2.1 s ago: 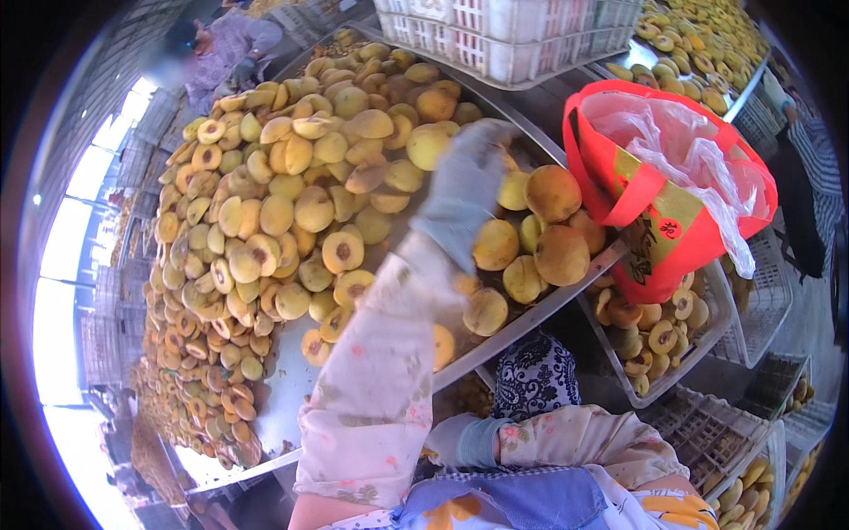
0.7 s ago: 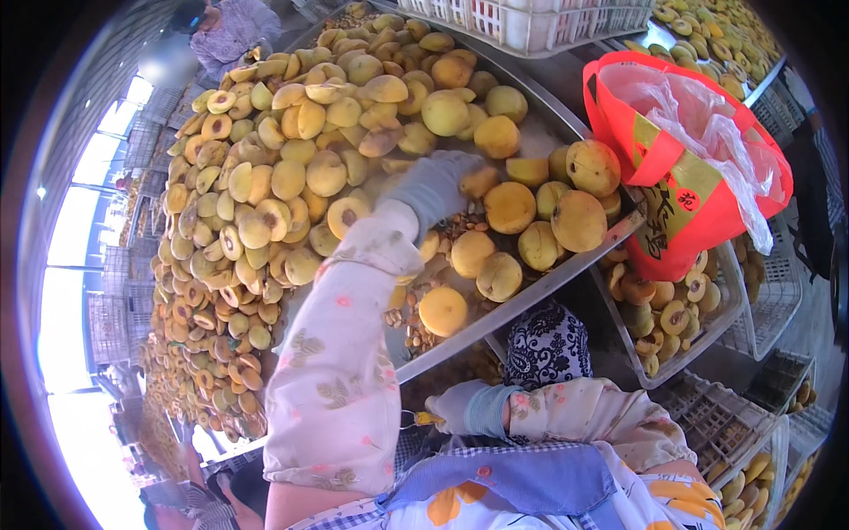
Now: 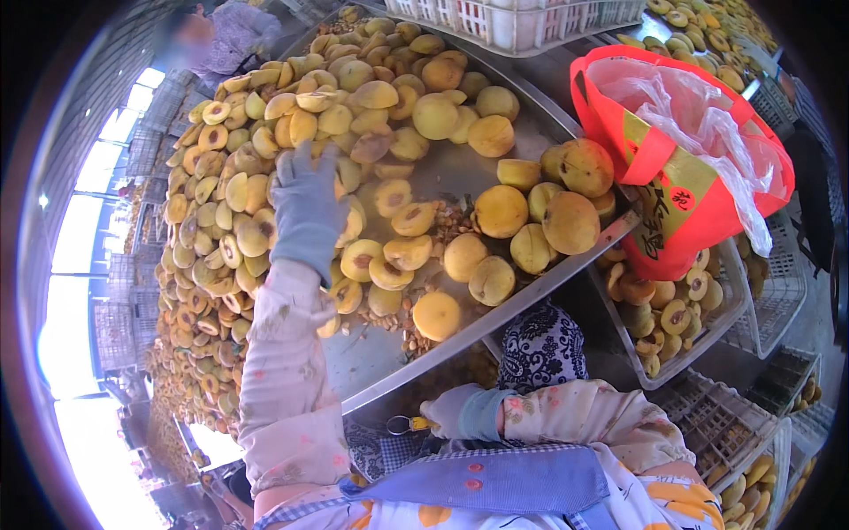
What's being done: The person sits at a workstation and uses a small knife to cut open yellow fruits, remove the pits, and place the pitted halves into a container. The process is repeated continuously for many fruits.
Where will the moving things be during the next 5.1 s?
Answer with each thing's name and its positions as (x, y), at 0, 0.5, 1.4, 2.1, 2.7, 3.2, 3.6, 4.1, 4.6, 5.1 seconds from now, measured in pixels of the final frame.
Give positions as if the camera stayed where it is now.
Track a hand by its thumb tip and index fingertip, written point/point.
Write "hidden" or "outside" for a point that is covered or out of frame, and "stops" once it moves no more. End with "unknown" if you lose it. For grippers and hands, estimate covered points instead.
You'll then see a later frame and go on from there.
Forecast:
yellow-handled pitting knife: (411, 424) (412, 424) (418, 393) (378, 424) (388, 458) (439, 409) (431, 397) (389, 398) (385, 417) (389, 414)
yellow peach half: (414, 219) (414, 218) (318, 370) (345, 429) (323, 437) hidden hidden hidden hidden hidden
yellow peach half: hidden hidden (351, 276) (351, 276) (351, 276) (351, 276) (353, 281) (383, 353) (383, 361) (378, 372)
left hand: (349, 204)/(347, 163) (426, 224)/(411, 191) (288, 363)/(311, 343) (308, 433)/(325, 413) (293, 438)/(303, 424) (329, 347)/(312, 329) (322, 322)/(324, 303) (310, 405)/(330, 388) (307, 424)/(326, 404) (320, 446)/(326, 423)
right hand: (438, 432)/(435, 419) (440, 429)/(438, 415) (425, 410)/(426, 385) (385, 446)/(381, 414) (411, 476)/(423, 472) (451, 424)/(457, 405) (433, 415)/(439, 390) (402, 420)/(403, 388) (395, 441)/(396, 407) (404, 439)/(386, 414)

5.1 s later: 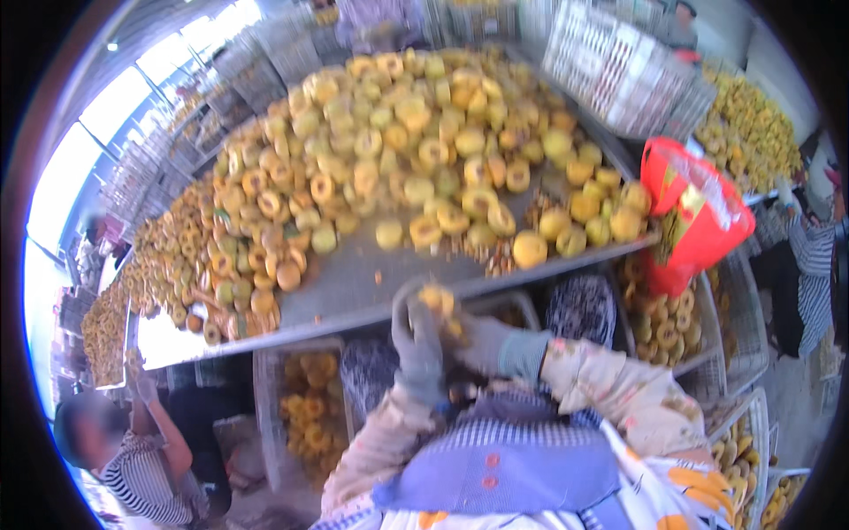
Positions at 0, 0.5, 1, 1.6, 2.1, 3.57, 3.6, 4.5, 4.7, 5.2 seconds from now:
yellow-handled pitting knife: (451, 325) (454, 329) (440, 354) (476, 349) (432, 291) (456, 318) (456, 318) (457, 328) (449, 338) (455, 348)
yellow peach half: (435, 301) (445, 294) (397, 299) hidden hidden hidden hidden hidden hidden hidden
yellow peach half: (389, 235) (389, 235) (389, 235) (395, 234) (396, 288) (428, 308) (428, 309) (419, 309) (428, 307) (453, 316)
left hand: (418, 296)/(427, 284) (442, 292)/(442, 286) (359, 299)/(377, 297) (393, 240)/(387, 220) (366, 269)/(393, 259) (392, 294)/(438, 291) (393, 294)/(439, 292) (425, 301)/(420, 290) (434, 305)/(426, 294) (452, 306)/(452, 295)
right hand: (455, 353)/(444, 327) (450, 361)/(448, 358) (455, 372)/(457, 368) (482, 361)/(489, 346) (440, 313)/(445, 289) (462, 339)/(473, 317) (462, 340)/(473, 318) (455, 354)/(447, 337) (457, 364)/(449, 359) (467, 355)/(487, 353)

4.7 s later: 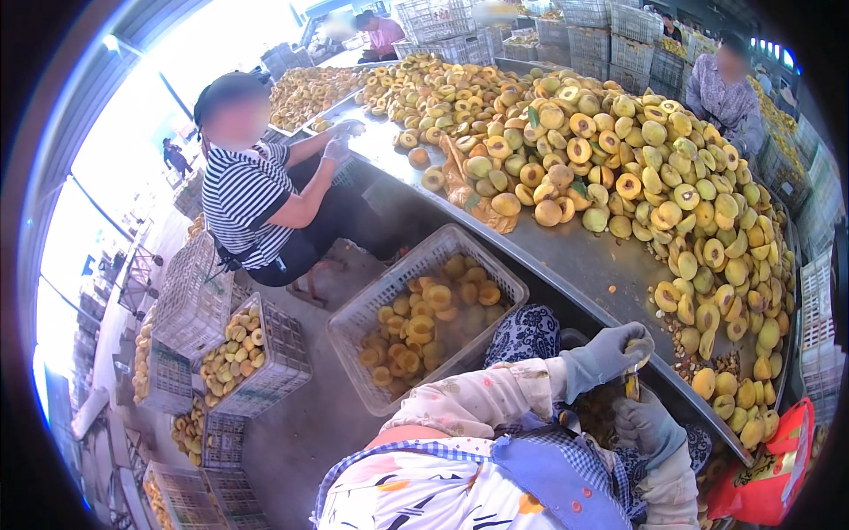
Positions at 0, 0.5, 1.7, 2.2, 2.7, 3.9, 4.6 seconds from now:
yellow-handled pitting knife: (631, 384) (630, 395) (611, 408) (636, 399) (624, 388) (608, 411) (613, 399)
yellow peach half: (637, 350) (639, 373) hidden hidden hidden hidden hidden
yellow peach half: (667, 295) (667, 295) (662, 305) (623, 345) (632, 362) (531, 297) hidden
yellow peach half: (686, 309) (686, 309) (686, 309) (686, 309) (686, 309) (686, 309) (674, 296)
left hand: (645, 354)/(645, 341) (650, 367)/(652, 359) (665, 305)/(655, 282) (617, 311)/(628, 323) (624, 329)/(634, 336) (526, 271)/(532, 274) (674, 288)/(666, 289)
right hand: (617, 406)/(613, 397) (631, 407)/(641, 420) (608, 418)/(614, 416) (629, 417)/(640, 407) (610, 402)/(624, 392) (610, 427)/(614, 424) (608, 413)/(614, 410)

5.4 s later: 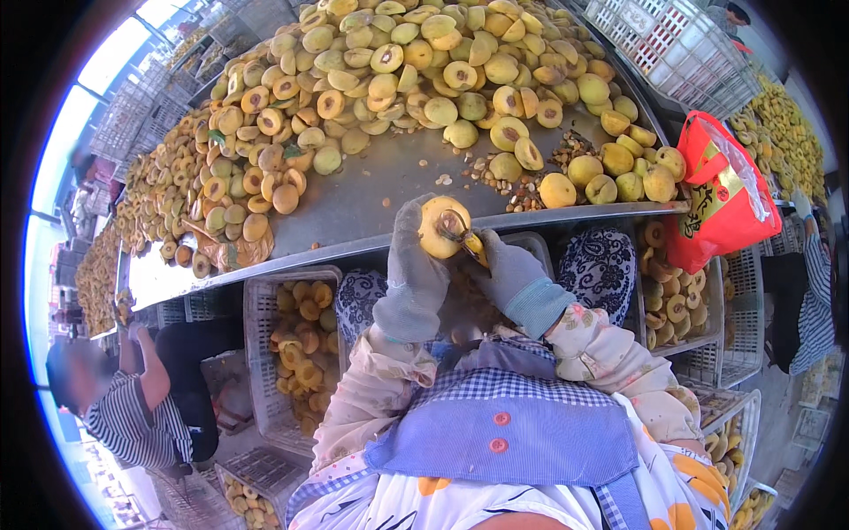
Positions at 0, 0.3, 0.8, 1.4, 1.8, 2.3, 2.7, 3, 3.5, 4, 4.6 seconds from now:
yellow-handled pitting knife: (470, 241) (466, 263) (478, 271) (476, 271) (473, 273) (486, 284) (485, 277) (461, 262) (478, 298) (479, 292) (483, 277)
yellow peach half: (443, 225) (448, 243) (464, 256) (457, 236) (456, 235) (475, 261) (485, 253) (449, 219) hidden hidden hidden
yellow peach half: (505, 167) (505, 167) (505, 167) (505, 167) (505, 167) (505, 167) (505, 167) (505, 167) (505, 167) (473, 175) (420, 162)
left hand: (404, 207)/(430, 199) (410, 218)/(431, 215) (461, 224)/(463, 228) (454, 227)/(447, 209) (457, 228)/(452, 210) (480, 243)/(485, 238) (473, 221)/(487, 227) (409, 198)/(442, 197) (358, 239)/(351, 223) (476, 171)/(456, 150) (402, 152)/(415, 154)
right hand: (469, 266)/(481, 235) (473, 287)/(475, 254) (478, 302)/(474, 283) (468, 300)/(469, 303) (468, 304)/(474, 306) (500, 314)/(502, 307) (493, 299)/(509, 297) (456, 299)/(461, 301) (494, 313)/(498, 304) (485, 308)/(492, 301) (484, 294)/(490, 279)

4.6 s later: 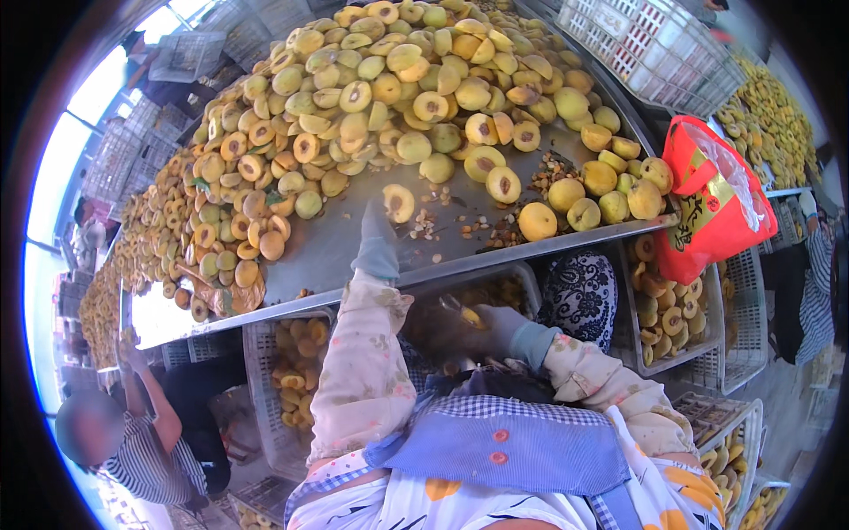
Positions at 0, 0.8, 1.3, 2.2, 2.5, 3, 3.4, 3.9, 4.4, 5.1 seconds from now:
yellow-handled pitting knife: (467, 314) (449, 292) (443, 344) (482, 311) (473, 257) (459, 296) (465, 335) (445, 332) (474, 328) (466, 290)
yellow peach half: (397, 203) (420, 279) (383, 285) hidden hidden hidden hidden hidden hidden hidden
yellow peach half: (484, 163) (484, 163) (484, 163) (478, 182) (445, 235) (439, 273) (448, 301) (399, 270) hidden hidden
yellow peach half: (436, 167) (436, 167) (436, 167) (436, 167) (436, 167) (436, 167) (436, 167) (436, 167) (436, 167) (381, 212)
left hand: (378, 194)/(392, 193) (388, 263)/(410, 253) (342, 263)/(377, 259) (469, 175)/(464, 176) (403, 208)/(428, 205) (409, 249)/(427, 245) (460, 306)/(460, 295) (356, 257)/(388, 254) (318, 270)/(312, 258) (355, 195)/(387, 197)
right hand: (468, 332)/(474, 315) (446, 323)/(438, 292) (454, 366)/(456, 351) (486, 328)/(490, 317) (474, 282)/(483, 255) (452, 317)/(459, 288) (468, 361)/(480, 359) (453, 350)/(454, 334) (490, 340)/(490, 329) (465, 307)/(470, 288)

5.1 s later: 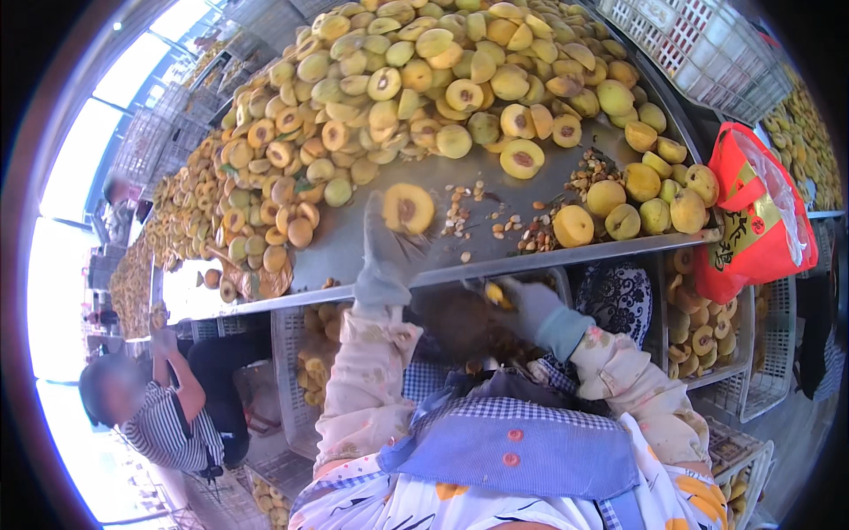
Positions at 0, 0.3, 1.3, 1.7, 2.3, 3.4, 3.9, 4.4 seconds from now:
yellow-handled pitting knife: (492, 293) (472, 279) (470, 319) (471, 329) (468, 338) (506, 305) (488, 279) (488, 302)
yellow peach half: (407, 208) (437, 268) (441, 297) (446, 301) (417, 284) hidden hidden hidden
yellow peach half: hidden (470, 167) (470, 167) (470, 167) (470, 167) (448, 179) (444, 280) (451, 311)
left hand: (379, 190)/(414, 192) (391, 246)/(429, 237) (420, 279)/(435, 274) (448, 291)/(455, 283) (380, 263)/(415, 260) (446, 175)/(443, 174) (409, 248)/(439, 236) (424, 264)/(452, 261)
right hand: (490, 312)/(498, 290) (473, 302)/(486, 271) (460, 349)/(459, 326) (467, 361)/(467, 358) (473, 357)/(481, 348) (503, 318)/(508, 300) (490, 305)/(501, 272) (499, 328)/(505, 291)

